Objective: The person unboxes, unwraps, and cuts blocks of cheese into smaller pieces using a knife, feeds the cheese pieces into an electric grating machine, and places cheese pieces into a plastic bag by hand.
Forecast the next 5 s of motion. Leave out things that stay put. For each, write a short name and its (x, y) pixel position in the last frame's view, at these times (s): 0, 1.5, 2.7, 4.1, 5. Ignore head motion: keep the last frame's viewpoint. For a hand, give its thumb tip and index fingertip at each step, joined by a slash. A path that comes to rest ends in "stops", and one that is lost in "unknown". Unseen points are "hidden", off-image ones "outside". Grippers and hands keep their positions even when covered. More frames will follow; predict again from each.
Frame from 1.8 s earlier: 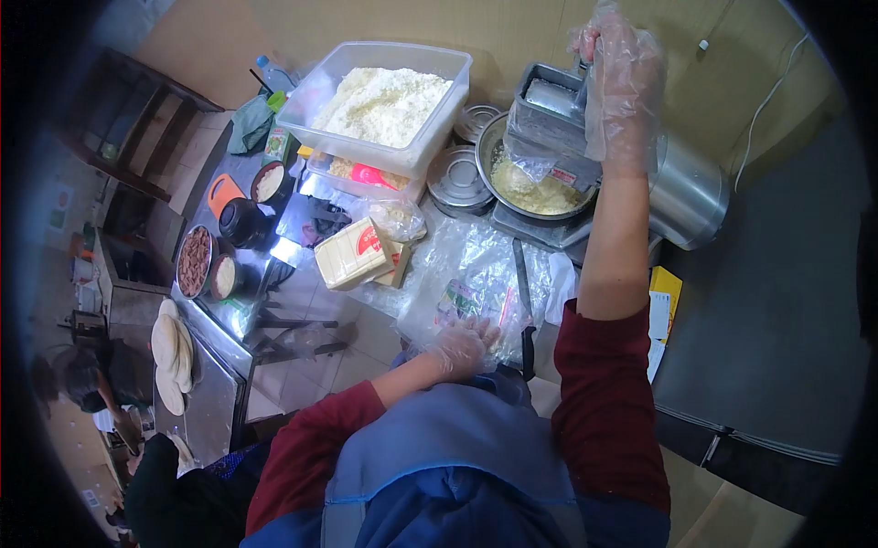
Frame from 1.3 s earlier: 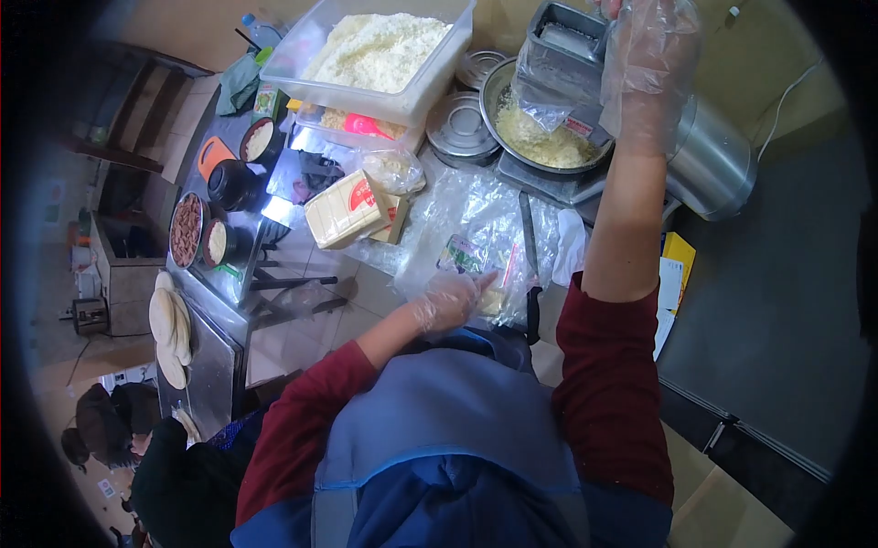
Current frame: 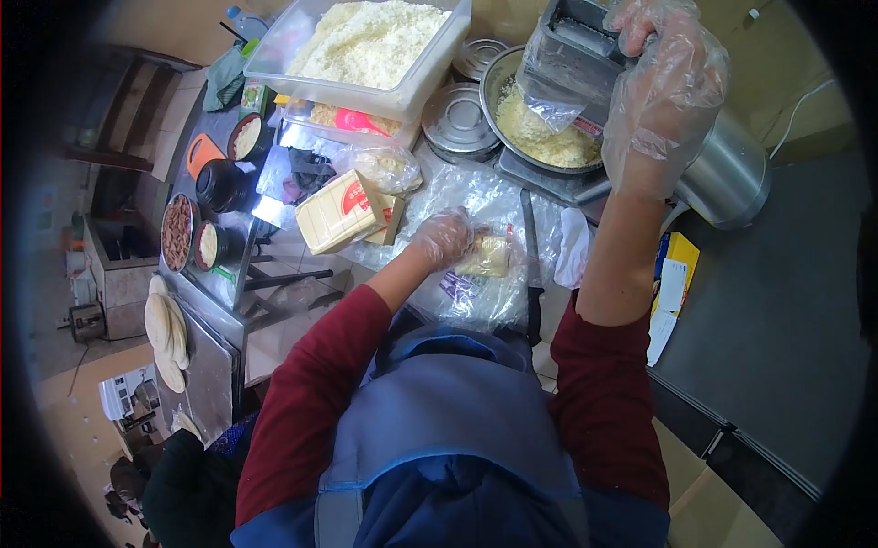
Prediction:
metal grater pusher lever with handle: (612, 41) (598, 32) (600, 36) (626, 31) (667, 7)
cut cheese block pieces: (483, 255) (484, 254) (483, 254) (497, 262) (488, 284)
left hand: (475, 249)/(484, 228) (474, 264)/(468, 235) (455, 267)/(450, 261) (486, 273)/(495, 243) (479, 290)/(491, 269)
right hand: (682, 28)/(652, 42) (662, 46)/(642, 22) (638, 66)/(606, 82) (639, 51)/(611, 78) unknown

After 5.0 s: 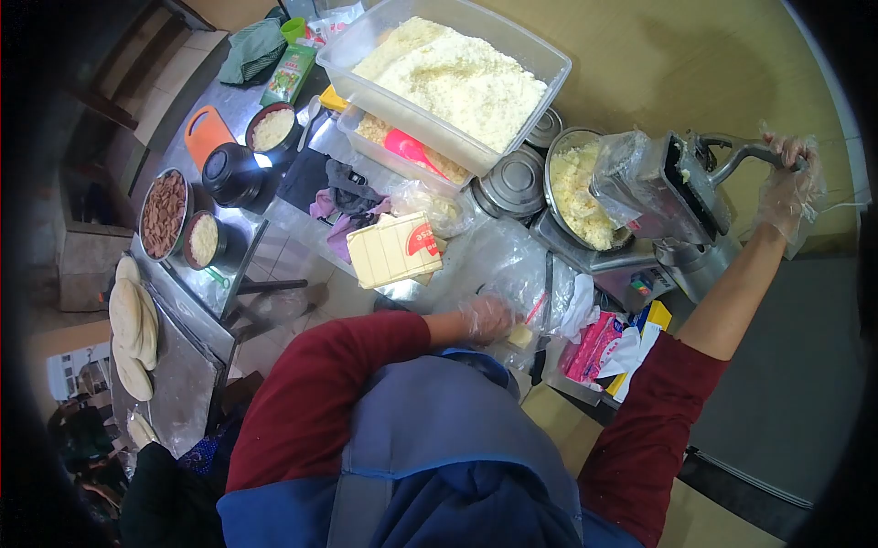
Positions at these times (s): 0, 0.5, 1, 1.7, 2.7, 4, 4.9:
metal grater pusher lever with handle: (727, 164) (741, 143) (760, 182) (760, 182) (760, 182) (760, 182) (752, 215)
cut cheese block pieces: (516, 333) (516, 325) (510, 324) (496, 322) (513, 310) (697, 198) (719, 233)
left hand: (504, 337)/(514, 319) (510, 340)/(513, 312) (498, 334)/(512, 295) (494, 338)/(504, 304) (473, 336)/(487, 299) (481, 328)/(502, 292) (491, 344)/(508, 314)
right hand: (811, 150)/(794, 160) (783, 121)/(775, 119) (775, 209)/(769, 181) (497, 323)/(502, 319) (518, 318)/(522, 298) (716, 189)/(713, 167) (819, 160)/(791, 166)

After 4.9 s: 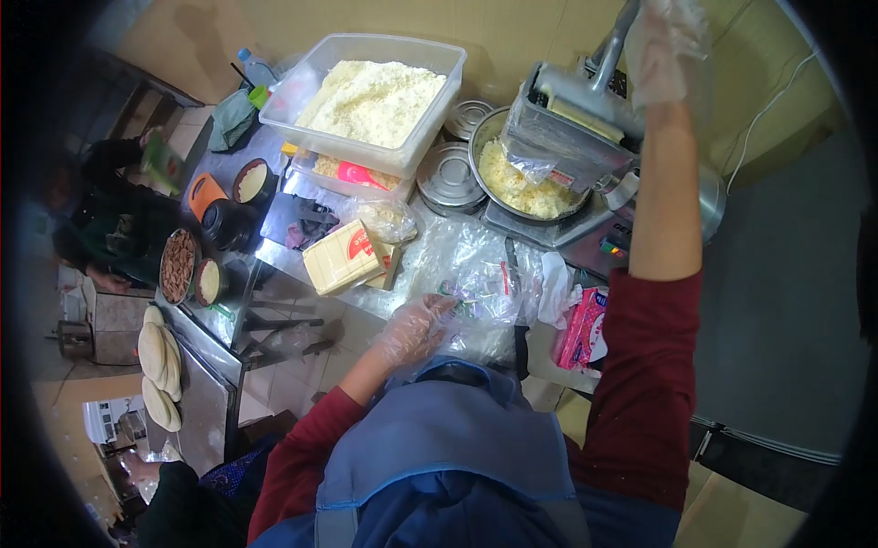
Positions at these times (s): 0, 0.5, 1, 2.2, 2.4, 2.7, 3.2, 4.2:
metal grater pusher lever with handle: (604, 74) (600, 86) (589, 98) (566, 98) (565, 98) (561, 100) (558, 112) (548, 117)
left hand: (442, 332)/(454, 300) (449, 339)/(459, 311) (447, 343)/(457, 316) (442, 349)/(451, 323) (442, 351)/(452, 323) (445, 349)/(456, 323) (446, 349)/(457, 323) (441, 341)/(448, 318)
right hand: outside (640, 5)/(624, 29) (625, 32)/(611, 45) (603, 81)/(589, 91) (593, 85)/(586, 90) (589, 97)/(582, 90) (584, 118)/(572, 115) (583, 113)/(571, 114)

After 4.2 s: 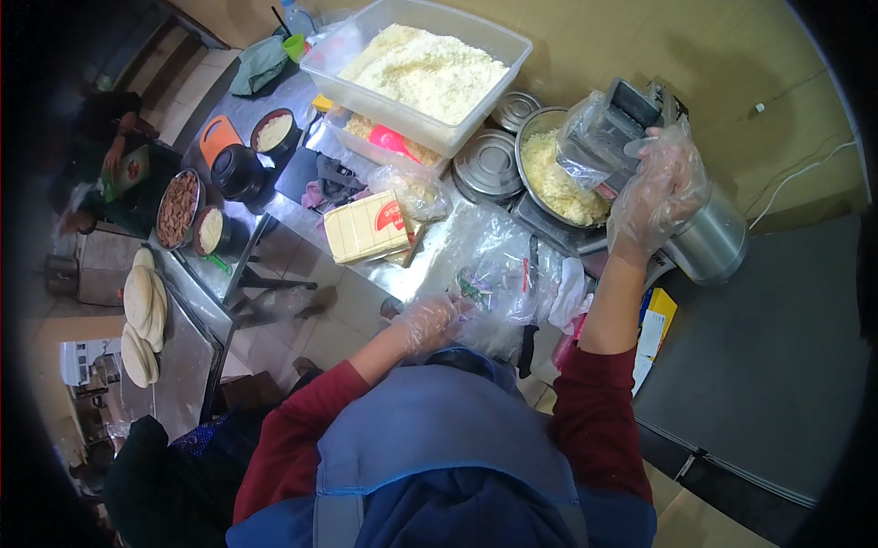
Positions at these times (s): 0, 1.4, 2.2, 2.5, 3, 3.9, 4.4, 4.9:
metal grater pusher lever with handle: (639, 140) (718, 54) (699, 53) stops
clear plastic cheese wrapper with red strip: (505, 274) (505, 274) (509, 260) (554, 150) (511, 193) (511, 167) (500, 187) (492, 199)
left hand: (455, 329)/(466, 306) (441, 305)/(446, 288) (429, 254)/(441, 220) (431, 251)/(437, 215) (491, 273)/(465, 207) (527, 194)/(532, 181) (509, 196)/(512, 187) (494, 217)/(500, 199)
right hand: (669, 145)/(654, 141) (738, 6)/(739, 9) (509, 304)/(502, 296) (572, 184)/(571, 179) (512, 242)/(508, 220) (546, 186)/(545, 172) (560, 191)/(566, 170) (522, 251)/(512, 234)

